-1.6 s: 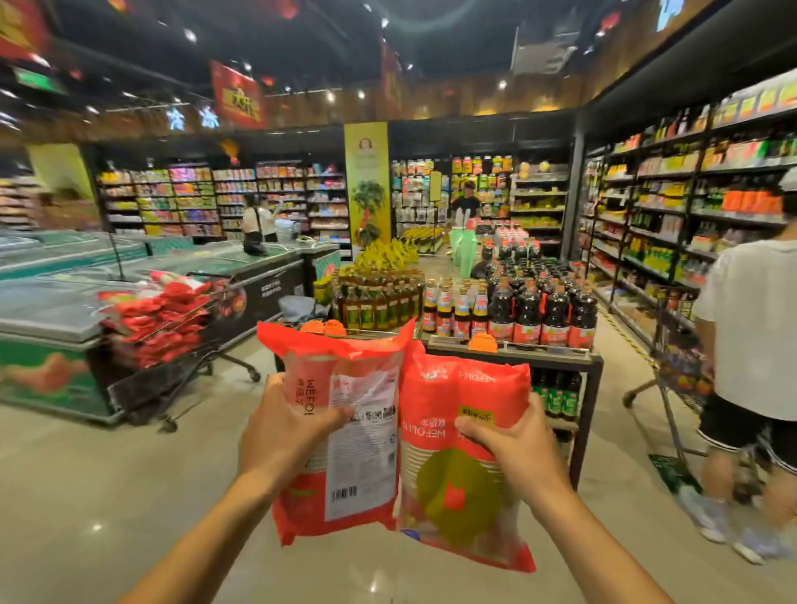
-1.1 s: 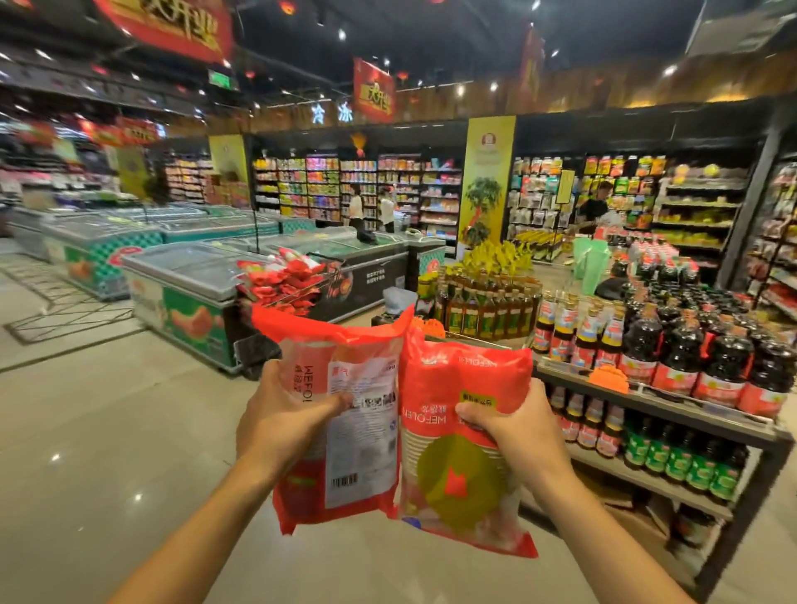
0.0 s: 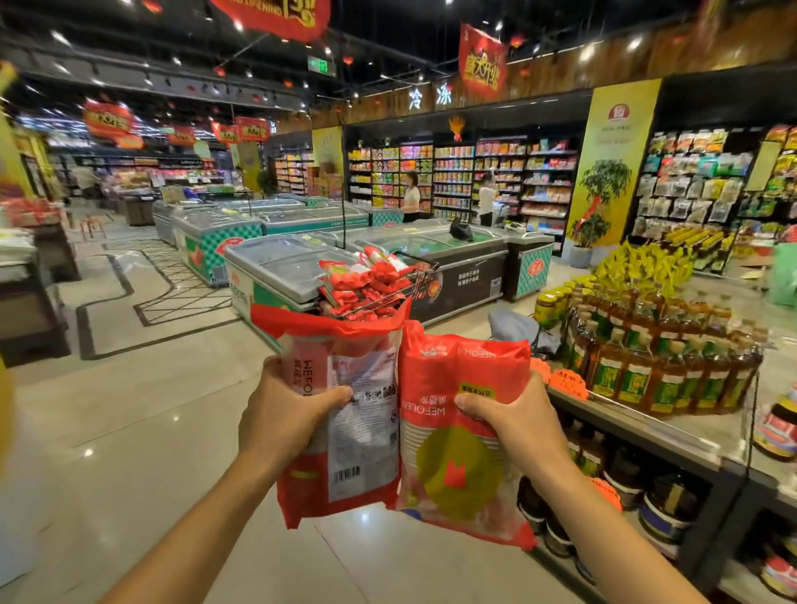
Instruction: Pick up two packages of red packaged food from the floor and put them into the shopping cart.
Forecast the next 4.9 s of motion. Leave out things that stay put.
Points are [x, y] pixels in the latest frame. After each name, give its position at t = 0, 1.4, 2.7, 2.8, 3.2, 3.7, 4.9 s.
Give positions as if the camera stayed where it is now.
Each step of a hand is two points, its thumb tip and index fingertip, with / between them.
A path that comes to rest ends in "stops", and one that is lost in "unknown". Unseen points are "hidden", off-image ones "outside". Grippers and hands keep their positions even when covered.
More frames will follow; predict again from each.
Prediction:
red package with white label: [336, 417] [348, 265] [356, 240] [352, 240] [341, 237] [336, 244] [339, 268]
red package with gold circle: [462, 436] [398, 270] [386, 240] [382, 239] [368, 236] [362, 242] [360, 262]
left hand: [357, 388]/[306, 364] [356, 252]/[330, 250] [360, 232]/[344, 233] [356, 231]/[340, 233] [344, 227]/[330, 230] [339, 234]/[326, 239] [338, 253]/[327, 261]
right hand: [454, 394]/[498, 370] [391, 252]/[410, 251] [383, 231]/[393, 231] [377, 230]/[387, 230] [364, 228]/[373, 227] [357, 232]/[365, 236] [357, 253]/[359, 251]

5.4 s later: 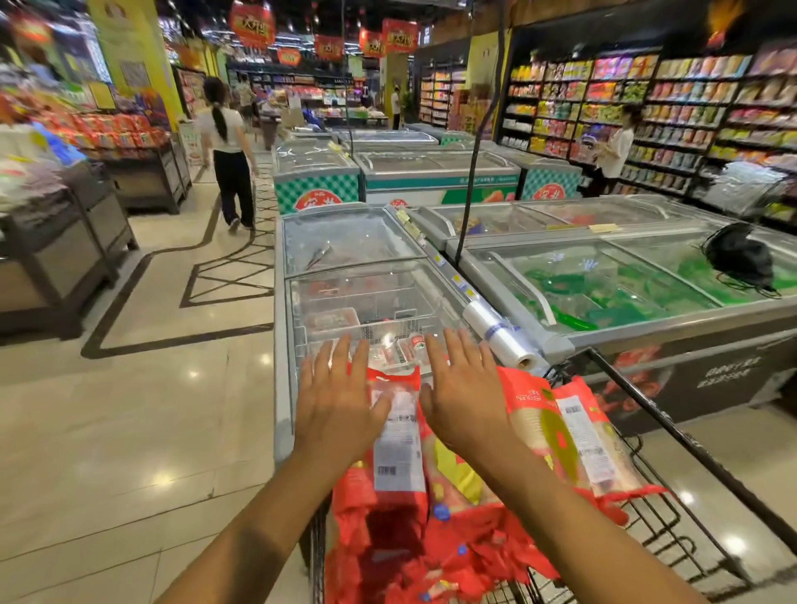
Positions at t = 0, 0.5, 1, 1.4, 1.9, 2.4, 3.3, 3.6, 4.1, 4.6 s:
left hand: [388, 388]/[360, 351] [183, 453]/[139, 391] outside unknown
right hand: [426, 396]/[435, 347] [215, 419]/[225, 338] outside unknown

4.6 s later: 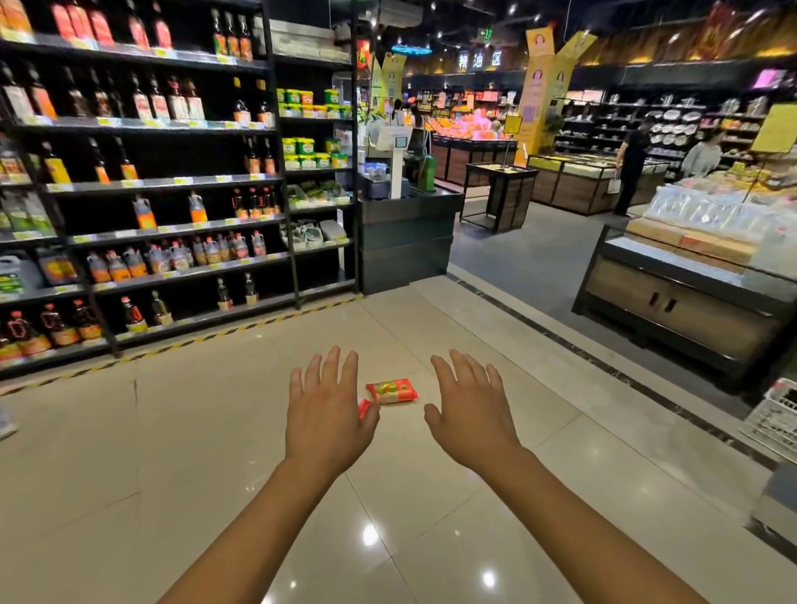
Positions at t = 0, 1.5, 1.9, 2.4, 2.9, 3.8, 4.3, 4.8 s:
red package with white label: [362, 408] [362, 408] [362, 408] [362, 408] [362, 408] [341, 361] [317, 229] [285, 190]
red package with gold circle: [392, 391] [392, 391] [392, 391] [392, 391] [392, 391] [376, 345] [353, 227] [320, 183]
left hand: [379, 389]/[352, 340] [340, 250]/[329, 234] [350, 263]/[344, 250] [362, 298]/[360, 290] [353, 381]/[355, 372] [344, 359]/[332, 359] [322, 232]/[303, 238] [286, 198]/[261, 200]
right hand: [425, 396]/[433, 351] [368, 254]/[370, 244] [377, 262]/[381, 255] [387, 301]/[390, 298] [386, 376]/[386, 370] [372, 342]/[381, 338] [348, 223]/[360, 220] [312, 181]/[319, 178]

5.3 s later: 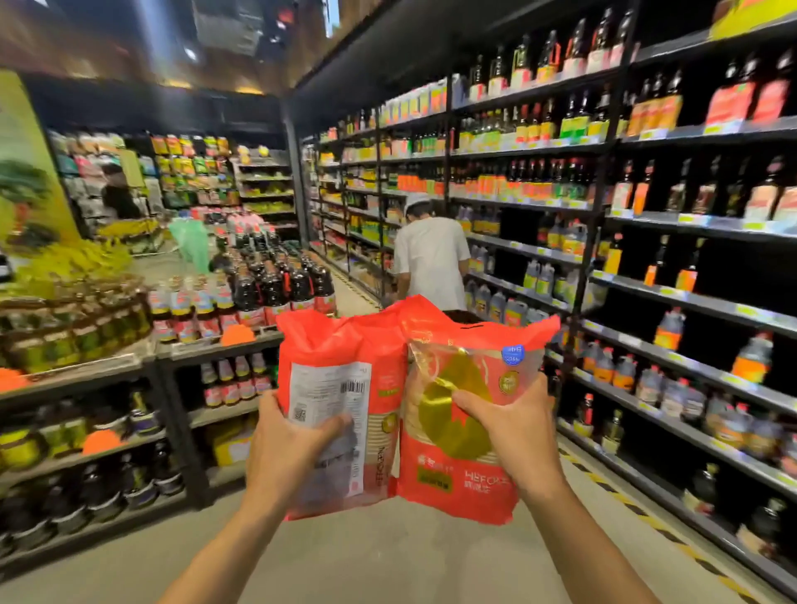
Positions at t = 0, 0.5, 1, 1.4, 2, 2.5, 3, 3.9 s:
red package with white label: [340, 411] outside outside outside outside outside outside outside
red package with gold circle: [470, 413] [138, 412] outside outside outside outside outside outside
left hand: [352, 420]/[303, 399] outside outside outside outside outside outside outside
right hand: [448, 391]/[500, 369] [103, 397]/[180, 356] outside outside outside outside outside outside

